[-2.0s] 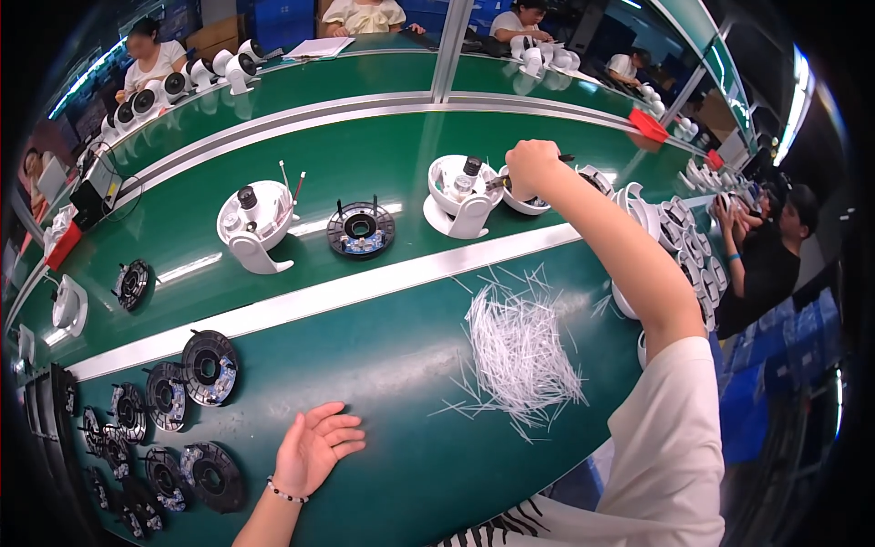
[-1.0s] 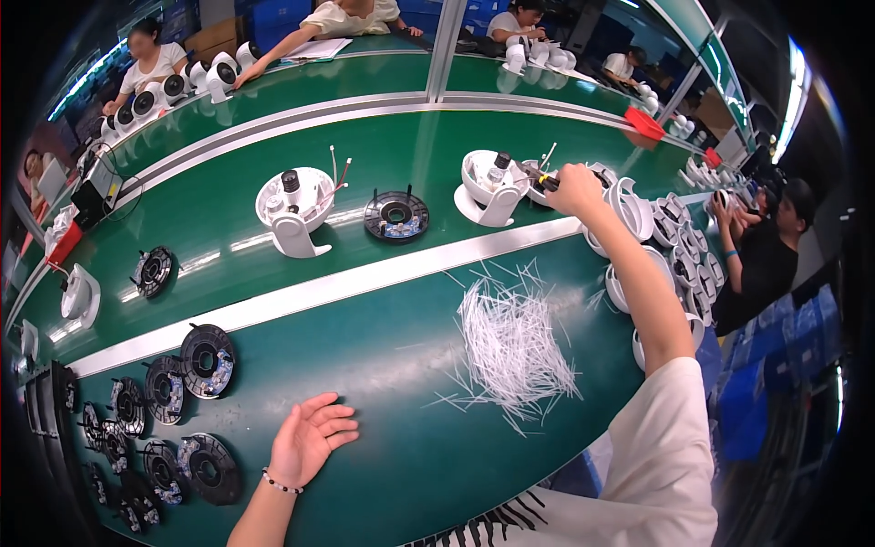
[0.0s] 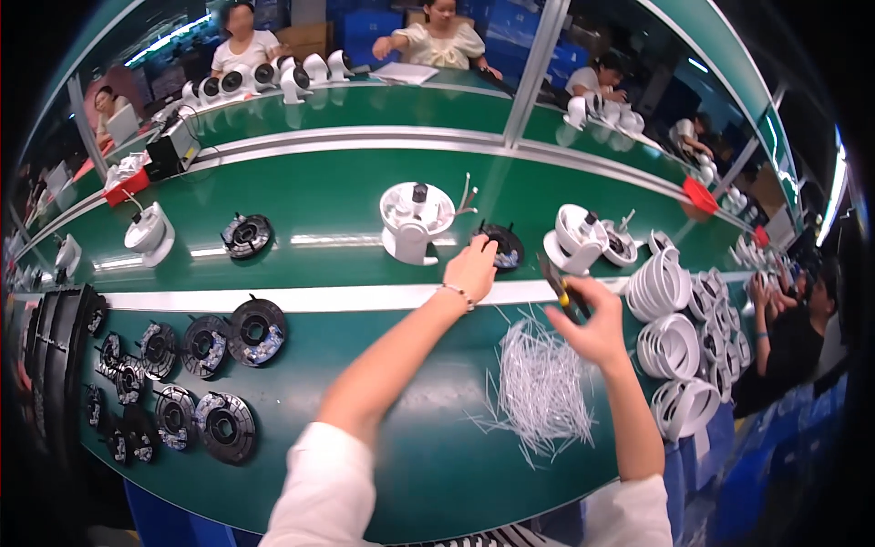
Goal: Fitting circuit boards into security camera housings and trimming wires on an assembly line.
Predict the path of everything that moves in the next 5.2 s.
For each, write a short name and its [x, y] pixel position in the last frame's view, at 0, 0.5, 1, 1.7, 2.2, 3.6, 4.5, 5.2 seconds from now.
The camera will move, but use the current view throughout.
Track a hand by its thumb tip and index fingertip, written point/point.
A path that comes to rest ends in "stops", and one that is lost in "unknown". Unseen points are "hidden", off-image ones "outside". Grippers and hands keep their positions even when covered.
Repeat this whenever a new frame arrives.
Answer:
yellow and black cutting pliers: [562, 291] [592, 321] [597, 306] [534, 269] [542, 278] [573, 371] [564, 377] [572, 376]
black disc with circuit board: [499, 248] [470, 325] [409, 360] stops
white camera housing with wires: [416, 219] [416, 219] [416, 219] [505, 263] [511, 281] [575, 225] stops
black disc with circuit board: [247, 237] [247, 237] [247, 237] [247, 237] [247, 237] [247, 237] [391, 238] [322, 375]
left hand: [497, 272]/[500, 248] [460, 340]/[457, 323] [442, 211]/[428, 218] [457, 279]/[456, 247] [454, 297]/[444, 246] [459, 202]/[436, 196] [362, 230]/[366, 220] [306, 262]/[306, 270]
right hand: [560, 310]/[571, 283] [582, 339]/[589, 306] [590, 330]/[596, 292] [550, 293]/[567, 278] [553, 302]/[570, 289] [565, 376]/[578, 357] [559, 380]/[572, 358] [557, 379]/[568, 361]

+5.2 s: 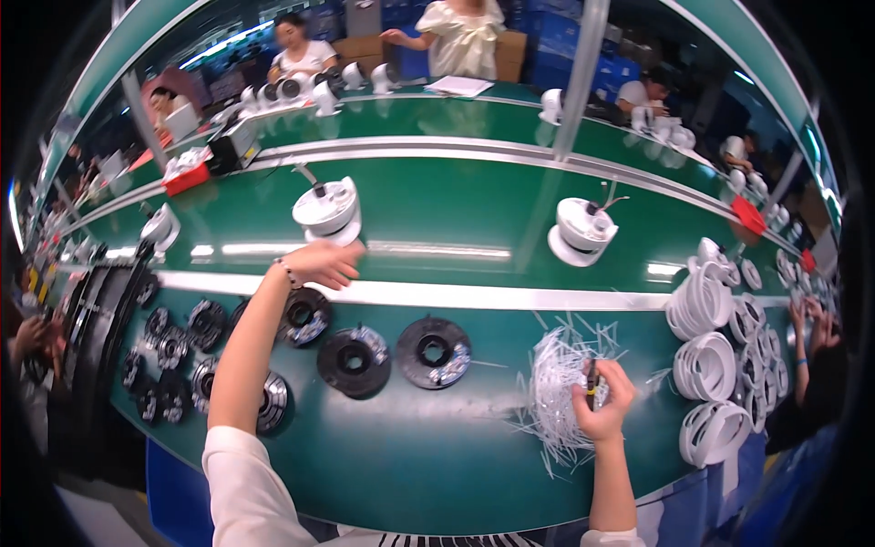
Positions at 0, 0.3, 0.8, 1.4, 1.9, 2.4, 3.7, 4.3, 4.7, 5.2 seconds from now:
yellow and black cutting pliers: [592, 383] [592, 381] [585, 367] [545, 294] [553, 295] [594, 348] [630, 354] [632, 355] [623, 359] [614, 359]
white camera housing with wires: [327, 211] [342, 205] [395, 192] [500, 373] [511, 343] [556, 236] [552, 227] stops
left hand: [347, 259]/[348, 267] [330, 213]/[335, 222] [380, 231]/[371, 196] [445, 348]/[447, 268] [463, 344]/[463, 263] [471, 266]/[473, 203] [486, 280]/[468, 269] [483, 304]/[474, 294] [523, 381]/[518, 366] [499, 223]/[483, 163]
right hand: [577, 385]/[589, 367] [578, 385]/[592, 365] [580, 377]/[598, 345] [557, 319]/[581, 279] [562, 321]/[581, 295] [585, 355]/[602, 342] [610, 357]/[621, 342] [608, 358]/[620, 343] [600, 363]/[611, 346] [589, 364]/[599, 346]

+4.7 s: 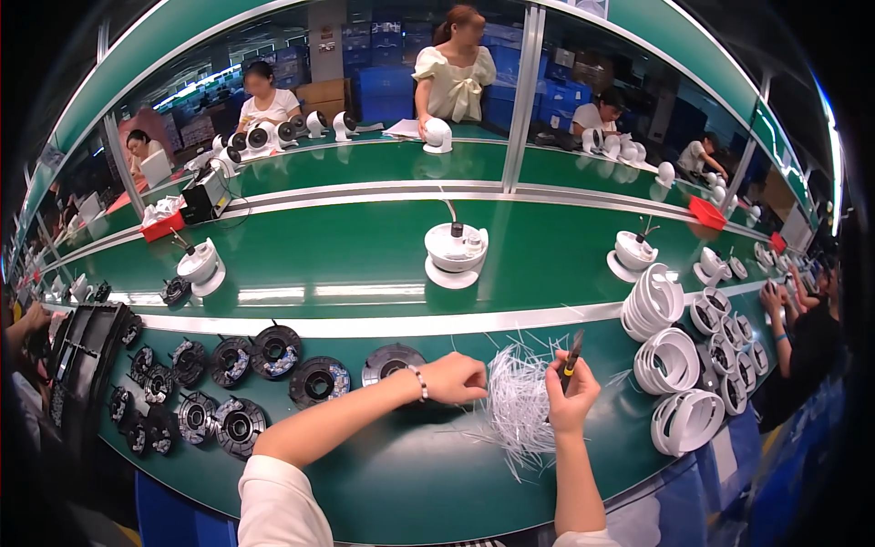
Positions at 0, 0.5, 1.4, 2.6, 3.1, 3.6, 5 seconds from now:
yellow and black cutting pliers: [569, 365] [560, 366] [245, 285] [337, 425] [368, 456] [379, 459] [421, 435]
white camera housing with wires: [201, 267] [201, 267] [201, 267] [201, 267] [201, 267] [201, 267] [308, 253]
left hand: [479, 396]/[474, 383] [437, 256]/[422, 205] [268, 300]/[295, 313] [342, 424]/[345, 434] [365, 440]/[357, 447] [383, 445]/[373, 460] [308, 247]/[317, 255]
right hand: [547, 371]/[555, 355] [536, 373]/[544, 356] outside [367, 462]/[369, 438] [372, 471]/[396, 479] [378, 476]/[396, 481] [403, 463]/[408, 413]

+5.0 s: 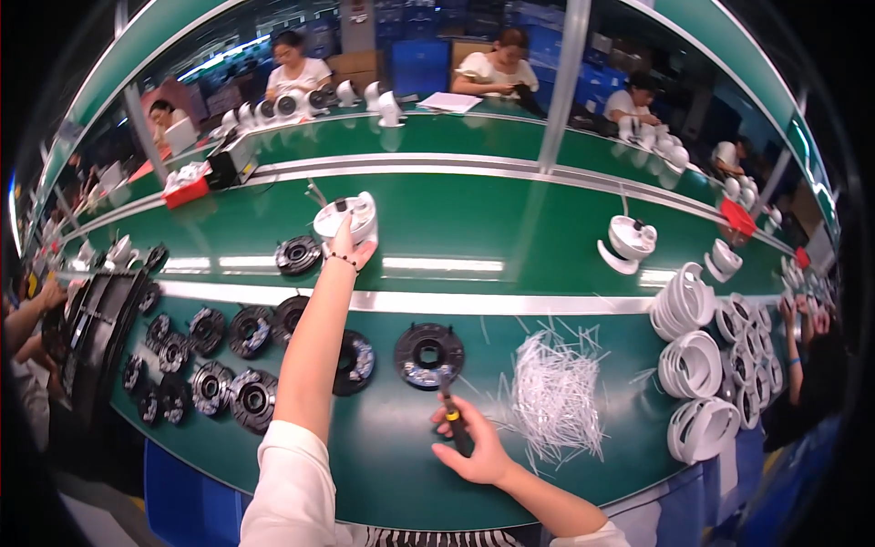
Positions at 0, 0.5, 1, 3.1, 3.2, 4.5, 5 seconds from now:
yellow and black cutting pliers: [455, 421] [482, 397] [493, 303] [462, 422] [459, 424] [403, 459] [403, 459]
white camera housing with wires: [346, 222] [383, 214] [413, 316] [589, 269] stops
black disc with circuit board: [298, 254] [298, 254] [298, 254] [406, 259] [406, 260] [367, 420] [371, 407]
white plastic ring: hidden hidden hidden hidden hidden [712, 432] [511, 454]
left hand: [345, 215]/[353, 223] [381, 237]/[371, 215] [393, 336]/[393, 275] [398, 254]/[375, 230] [399, 253]/[377, 224] [344, 395]/[358, 381] [323, 384]/[349, 374]
right hand: [434, 448]/[444, 396] [461, 427]/[485, 363] [522, 341]/[523, 288] [488, 426]/[484, 400] [484, 429]/[478, 404] [738, 428]/[740, 428] [551, 439]/[554, 425]

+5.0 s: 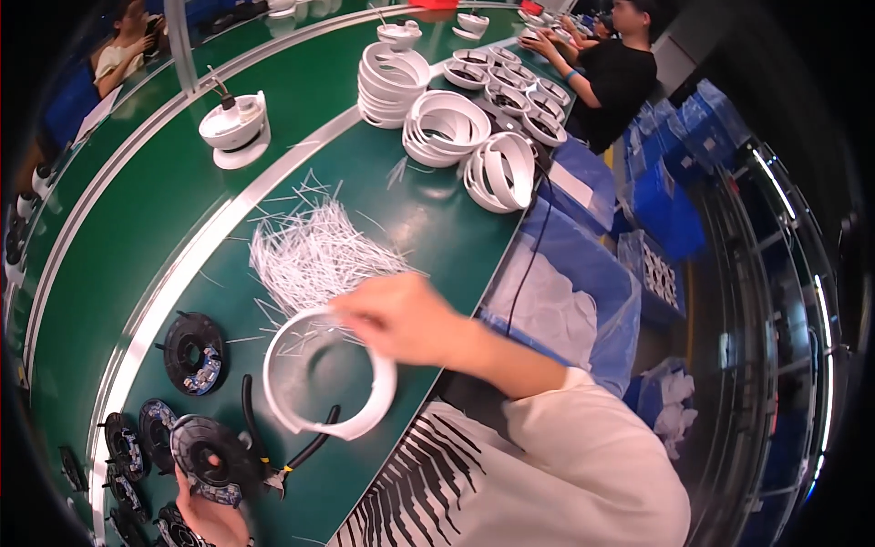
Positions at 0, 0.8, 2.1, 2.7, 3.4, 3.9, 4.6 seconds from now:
black disc with circuit board: [215, 457] [191, 446] [191, 460] [193, 469] [199, 476] [179, 497] [175, 491]
white plastic ring: [330, 372] [240, 457] [162, 479] [136, 488] [141, 500] [169, 506] [170, 498]
left hand: [179, 482]/[181, 449] [198, 466]/[177, 433] [242, 454]/[204, 425] [189, 454]/[212, 410] [188, 456]/[223, 414] [181, 471]/[218, 419] [199, 453]/[215, 412]
right hand: [347, 321]/[334, 307] [362, 450]/[263, 404] [255, 457]/[207, 356] [268, 471]/[187, 377] [284, 498]/[193, 398] [286, 505]/[201, 432] [273, 493]/[197, 419]

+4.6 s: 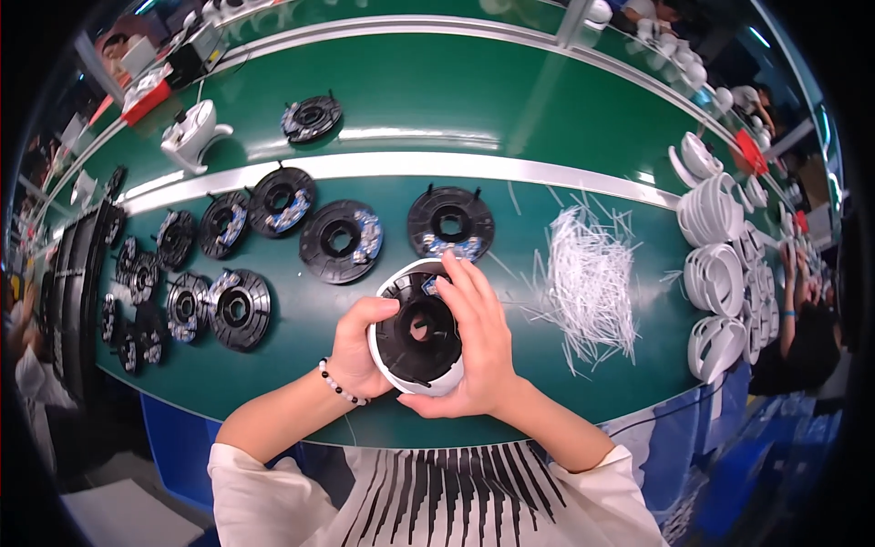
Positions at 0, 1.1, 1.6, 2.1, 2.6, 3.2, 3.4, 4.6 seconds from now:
black disc with circuit board: [418, 328] [593, 102] stops
white plastic ring: [418, 332] [593, 103] stops
black disc with circuit board: [312, 119] [312, 119] [378, 124] [406, 140] [464, 136] [441, 150] [488, 205] [480, 239]
white plastic ring: hidden [730, 365] [621, 343] [474, 370] [471, 367] [557, 307] [529, 249] [472, 237]
left hand: [390, 297]/[439, 286] [434, 75]/[422, 81] [364, 118]/[334, 95] [388, 132]/[363, 124] [440, 159]/[432, 137] [461, 202]/[449, 160] [495, 255]/[474, 197] [439, 255]/[475, 223]
right hand: [407, 388]/[444, 281] [709, 370]/[715, 372] [565, 396]/[587, 393] [443, 423]/[437, 401] [456, 429]/[451, 330] [553, 360]/[595, 232] [559, 244]/[553, 209] [438, 292]/[533, 199]

